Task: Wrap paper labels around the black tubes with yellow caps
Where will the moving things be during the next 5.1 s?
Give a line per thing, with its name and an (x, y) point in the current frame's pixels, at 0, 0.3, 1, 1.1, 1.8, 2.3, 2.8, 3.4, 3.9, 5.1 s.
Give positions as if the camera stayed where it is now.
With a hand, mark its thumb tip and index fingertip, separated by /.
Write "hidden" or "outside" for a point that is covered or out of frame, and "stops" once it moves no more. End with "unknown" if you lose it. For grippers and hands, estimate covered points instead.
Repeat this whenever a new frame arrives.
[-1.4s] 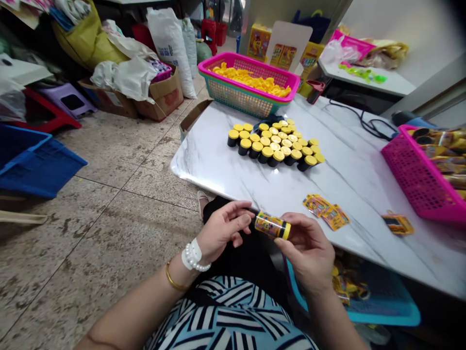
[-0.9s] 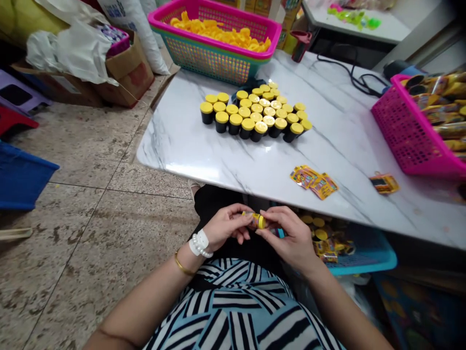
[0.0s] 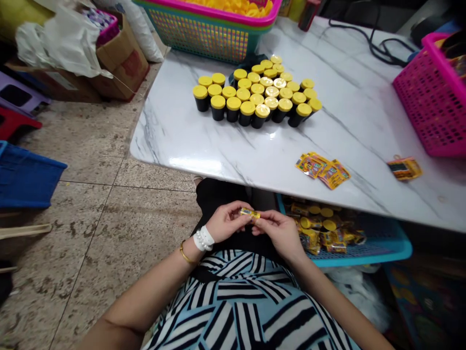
black tube with yellow cap: (250, 215) (259, 226) hidden hidden hidden hidden hidden hidden hidden hidden
yellow printed label: (248, 214) (256, 225) hidden hidden hidden hidden hidden hidden hidden hidden
black tube with yellow cap: (261, 116) (261, 116) (261, 116) (261, 116) (261, 116) (261, 116) (261, 116) (261, 116) (261, 116) (261, 126)
yellow printed label: hidden hidden hidden hidden (259, 182) (251, 191) (239, 191) (224, 187) (216, 169) (223, 124)
left hand: (257, 218)/(255, 214) (257, 212)/(257, 223) (277, 213)/(275, 220) (281, 214)/(276, 220) (263, 187)/(261, 189) (233, 192)/(238, 195) (228, 192)/(231, 192) (213, 191)/(216, 188) (213, 165)/(216, 174) (226, 116)/(221, 126)
right hand: (256, 221)/(256, 218) (267, 229)/(266, 220) (331, 228)/(330, 214) (343, 211)/(347, 194) (268, 199)/(266, 183) (257, 184)/(254, 198) (247, 188)/(244, 200) (231, 185)/(228, 195) (227, 171)/(221, 178) (257, 125)/(256, 112)

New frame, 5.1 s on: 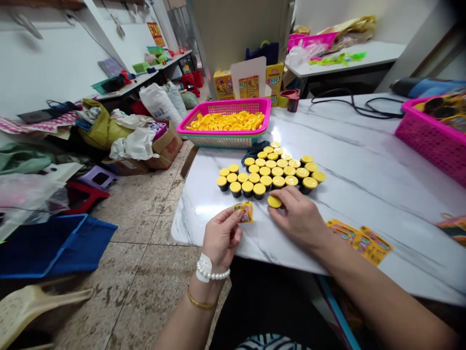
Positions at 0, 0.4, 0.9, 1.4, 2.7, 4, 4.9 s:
black tube with yellow cap: (275, 203) (268, 204) (265, 207) (262, 227) (274, 304) (328, 329) hidden
yellow printed label: (243, 212) (249, 207) (249, 208) (250, 229) (271, 305) (326, 327) hidden
left hand: (245, 210)/(241, 210) (250, 204)/(243, 206) (247, 203)/(244, 209) (246, 227)/(247, 228) (278, 318)/(280, 297) (329, 306)/(331, 325) (343, 313)/(338, 316)
right hand: (272, 205)/(269, 195) (272, 207)/(271, 195) (267, 215)/(268, 203) (265, 236)/(266, 221) (280, 311)/(278, 294) (336, 335)/(335, 335) (341, 243)/(334, 236)

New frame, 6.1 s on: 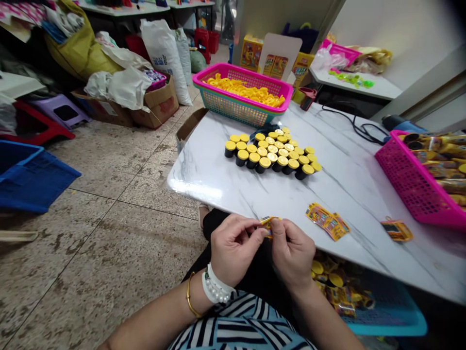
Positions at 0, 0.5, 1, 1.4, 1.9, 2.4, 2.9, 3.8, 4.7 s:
black tube with yellow cap: (264, 165) (264, 165) (261, 177) (265, 195) (257, 205) (259, 230) (271, 246) (277, 262) (326, 274)
yellow printed label: (268, 227) (237, 203) (231, 192) (243, 195) (244, 203) (255, 228) (269, 244) (277, 260) (326, 271)
left hand: (263, 230)/(263, 226) (238, 201)/(235, 204) (233, 188)/(229, 192) (241, 189)/(238, 196) (241, 193)/(242, 202) (270, 234)/(268, 226) (277, 252)/(277, 237) (278, 247)/(272, 258) (339, 268)/(324, 277)
right hand: (272, 223)/(271, 240) (257, 181)/(261, 171) (259, 181)/(267, 170) (264, 199)/(268, 189) (259, 210)/(265, 200) (267, 239)/(266, 221) (278, 255)/(280, 239) (283, 266)/(284, 258) (332, 290)/(335, 280)

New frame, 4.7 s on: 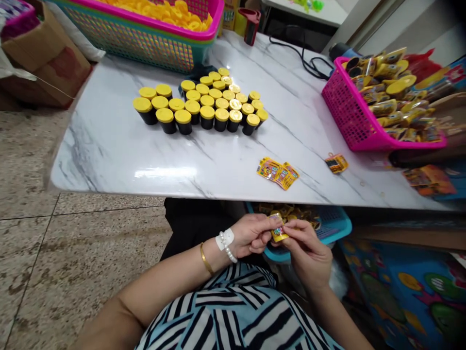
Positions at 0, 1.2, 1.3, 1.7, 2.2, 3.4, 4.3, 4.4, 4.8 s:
black tube with yellow cap: (277, 227) (269, 234) (269, 234) hidden hidden hidden hidden hidden hidden
yellow printed label: (277, 226) (269, 232) (269, 232) hidden hidden hidden hidden hidden hidden
black tube with yellow cap: (183, 122) (183, 122) (183, 122) (183, 122) (183, 122) (183, 122) (184, 132) (185, 141) (181, 164)
yellow printed label: hidden hidden hidden hidden (245, 182) (178, 217) (122, 183) (126, 180) (141, 179)
left hand: (286, 220)/(276, 230) (274, 215)/(265, 236) (272, 215)/(262, 237) (271, 218)/(271, 230) (237, 201)/(240, 207) (164, 223)/(173, 215) (113, 180)/(123, 187) (120, 178)/(129, 182) (137, 174)/(142, 180)
right hand: (284, 239)/(284, 231) (272, 241)/(272, 236) (272, 242)/(272, 240) (288, 218)/(285, 208) (251, 191)/(246, 188) (187, 215)/(189, 228) (181, 139)/(179, 129) (177, 144)/(177, 126) (170, 166)/(175, 154)

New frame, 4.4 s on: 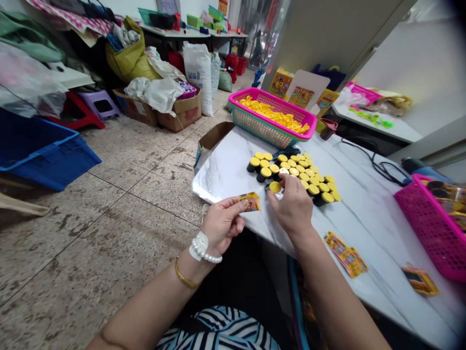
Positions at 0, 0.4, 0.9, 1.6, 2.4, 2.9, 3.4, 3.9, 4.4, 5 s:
black tube with yellow cap: (275, 189) (285, 208) (282, 215) (283, 218) (292, 245) (284, 257) (291, 269) (296, 275) (303, 282) (312, 297)
yellow printed label: (249, 202) (261, 206) (264, 211) (267, 218) (286, 242) (280, 254) (289, 267) (296, 274) (302, 280) (312, 295)
left hand: (252, 201)/(246, 203) (262, 203)/(259, 207) (262, 205)/(260, 209) (267, 209)/(262, 219) (272, 229)/(268, 223) (293, 255)/(289, 250) (302, 273)/(295, 261) (306, 289)/(302, 264) (307, 290)/(309, 280) (315, 284)/(304, 286)
right hand: (273, 190)/(278, 179) (291, 209)/(288, 202) (284, 218)/(287, 208) (285, 221)/(289, 213) (295, 259)/(302, 241) (293, 269)/(298, 254) (302, 283)/(307, 271) (305, 284)/(305, 272) (311, 296)/(315, 285) (322, 306)/(320, 298)

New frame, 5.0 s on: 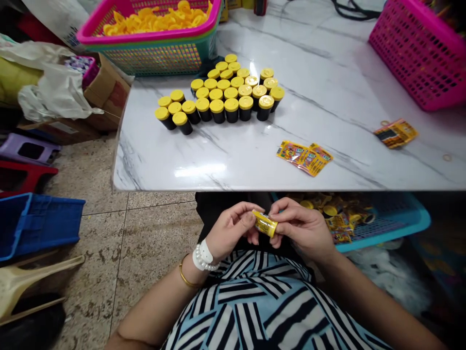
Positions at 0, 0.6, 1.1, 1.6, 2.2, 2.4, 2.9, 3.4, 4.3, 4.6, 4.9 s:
black tube with yellow cap: (265, 225) (301, 224) hidden hidden hidden hidden hidden hidden hidden hidden hidden
yellow printed label: (263, 224) (299, 222) hidden hidden hidden hidden hidden hidden hidden hidden hidden
black tube with yellow cap: (182, 122) (182, 122) (182, 122) (182, 122) (182, 122) (182, 122) (182, 128) (168, 129) (165, 144) (161, 168) (214, 221)
yellow printed label: hidden hidden hidden (237, 176) (216, 182) (191, 185) (148, 189) (133, 161) (147, 155) (138, 178) (194, 224)
left hand: (258, 215)/(261, 216) (296, 211)/(297, 225) (300, 208)/(293, 210) (238, 173)/(235, 185) (190, 188)/(198, 189) (185, 192)/(190, 190) (139, 188)/(151, 197) (128, 162)/(140, 162) (138, 151)/(151, 153) (128, 174)/(143, 180) (185, 230)/(193, 208)
right hand: (274, 227)/(271, 222) (308, 228)/(306, 220) (291, 158)/(289, 153) (244, 182)/(243, 169) (218, 175)/(222, 186) (199, 185)/(202, 192) (179, 136)/(172, 126) (151, 128)/(156, 123) (147, 151)/(153, 135) (143, 183)/(148, 163) (210, 239)/(205, 215)

